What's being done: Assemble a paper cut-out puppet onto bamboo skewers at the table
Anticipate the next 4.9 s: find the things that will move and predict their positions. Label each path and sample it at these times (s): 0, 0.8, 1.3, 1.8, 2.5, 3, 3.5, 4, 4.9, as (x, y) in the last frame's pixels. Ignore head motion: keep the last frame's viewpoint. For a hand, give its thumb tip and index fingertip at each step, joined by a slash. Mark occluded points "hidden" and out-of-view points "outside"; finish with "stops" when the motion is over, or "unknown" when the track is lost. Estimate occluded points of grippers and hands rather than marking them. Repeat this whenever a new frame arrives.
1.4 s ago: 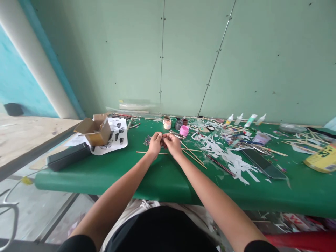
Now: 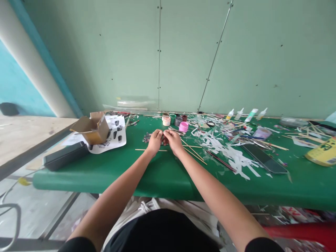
floral paper cut-out puppet: (160, 141) (159, 139) (163, 138) (166, 138) (166, 137) (162, 140) stops
single bamboo skewer: (152, 150) (152, 150) (152, 150) (152, 150) (152, 150) (154, 141) (157, 138) (163, 138) (185, 151)
left hand: (164, 129)/(162, 136) (152, 129)/(153, 132) (160, 137)/(168, 131) (166, 139)/(168, 138) (163, 137)/(163, 138) (161, 138)/(163, 138) (162, 136)/(165, 136) (158, 132)/(161, 132) (162, 138)/(165, 136)
right hand: (163, 131)/(163, 135) (177, 125)/(177, 131) (182, 127)/(181, 131) (175, 132)/(173, 136) (176, 132)/(175, 134) (169, 132)/(170, 136) (165, 133)/(167, 137) (173, 126)/(173, 130) (173, 132)/(174, 135)

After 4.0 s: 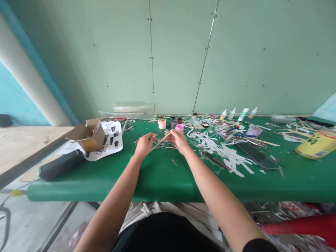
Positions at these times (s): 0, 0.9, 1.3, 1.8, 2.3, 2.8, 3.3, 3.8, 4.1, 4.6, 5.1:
floral paper cut-out puppet: (158, 143) (158, 142) (159, 142) (161, 143) (161, 143) (158, 146) (158, 149) stops
single bamboo skewer: (159, 142) (181, 154) (179, 153) (179, 154) (179, 154) (178, 154) stops
left hand: (154, 136)/(158, 136) (159, 142)/(162, 140) (161, 140)/(163, 137) (161, 141)/(164, 139) (162, 141)/(165, 140) (164, 139)/(164, 137) stops
right hand: (169, 129)/(169, 133) (169, 135)/(170, 138) (165, 137)/(167, 141) (165, 137)/(166, 141) (164, 137)/(166, 141) (162, 135)/(165, 139) (161, 136)/(163, 140) stops

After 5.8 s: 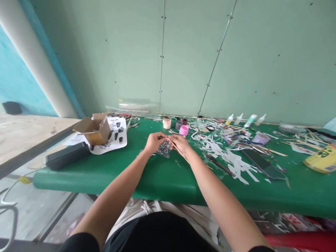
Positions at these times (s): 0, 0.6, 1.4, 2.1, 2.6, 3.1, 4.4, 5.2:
right hand: (168, 136)/(168, 141) (166, 138)/(166, 140) (166, 138)/(164, 139) (165, 139)/(164, 140) (165, 138)/(163, 135) (165, 137)/(161, 133) (166, 137)/(164, 137) (167, 137)/(166, 137)

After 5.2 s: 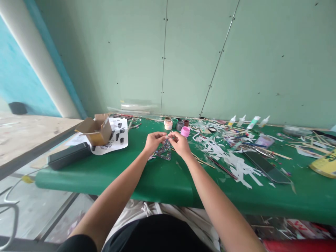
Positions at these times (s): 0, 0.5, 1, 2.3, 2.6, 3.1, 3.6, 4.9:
left hand: (169, 137)/(167, 136) (169, 138)/(166, 137) (169, 138)/(166, 137) (168, 136)/(166, 133) (169, 138)/(168, 134) (169, 138)/(168, 136) (169, 137)/(167, 141) (169, 139)/(162, 145)

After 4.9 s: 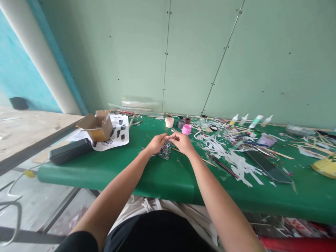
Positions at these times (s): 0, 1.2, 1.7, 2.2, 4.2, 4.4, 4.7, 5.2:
floral paper cut-out puppet: (164, 150) (164, 150) (164, 151) (164, 150) (151, 96) (148, 104) (150, 95) (140, 106)
single bamboo skewer: hidden hidden hidden hidden (158, 147) (171, 141) (149, 135) (165, 122)
bunch of bamboo skewers: (205, 160) (205, 160) (205, 160) (205, 160) (155, 139) (167, 133) (149, 124) (164, 116)
left hand: (170, 136)/(163, 142) (170, 135)/(169, 133) (172, 138)/(170, 133) (171, 137)/(169, 132) (137, 65)/(141, 64) (131, 82)/(135, 79) (136, 75)/(140, 71) (122, 96)/(123, 91)
right hand: (168, 139)/(168, 140) (170, 136)/(169, 137) (171, 137)/(170, 136) (171, 136)/(170, 136) (153, 129)/(151, 131) (157, 129)/(158, 131) (147, 127)/(147, 122) (164, 123)/(162, 129)

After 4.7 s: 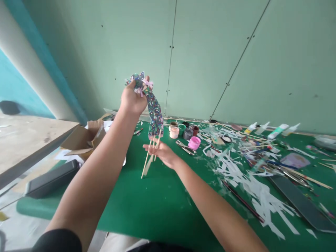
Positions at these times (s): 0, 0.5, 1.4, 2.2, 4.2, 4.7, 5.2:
floral paper cut-out puppet: (152, 104) (139, 116) (142, 133) (142, 141) (120, 119) stops
single bamboo skewer: (150, 160) (170, 143) (172, 147) (173, 156) (143, 128) stops
bunch of bamboo skewers: (150, 154) (169, 140) (169, 147) (172, 154) (141, 127) stops
open cardboard box: (84, 140) (84, 140) (84, 140) (84, 140) (109, 140) stops
white paper sheet with black prints: (108, 162) (108, 162) (108, 162) (108, 162) (105, 150) (106, 152) (105, 153)
left hand: (133, 79)/(138, 74) (117, 104)/(118, 98) unknown
right hand: (147, 150)/(148, 139) (168, 142)/(166, 146) (176, 150)/(178, 159) (177, 153)/(181, 160) (128, 136)/(123, 145) (125, 150)/(127, 146) (126, 151)/(127, 148)

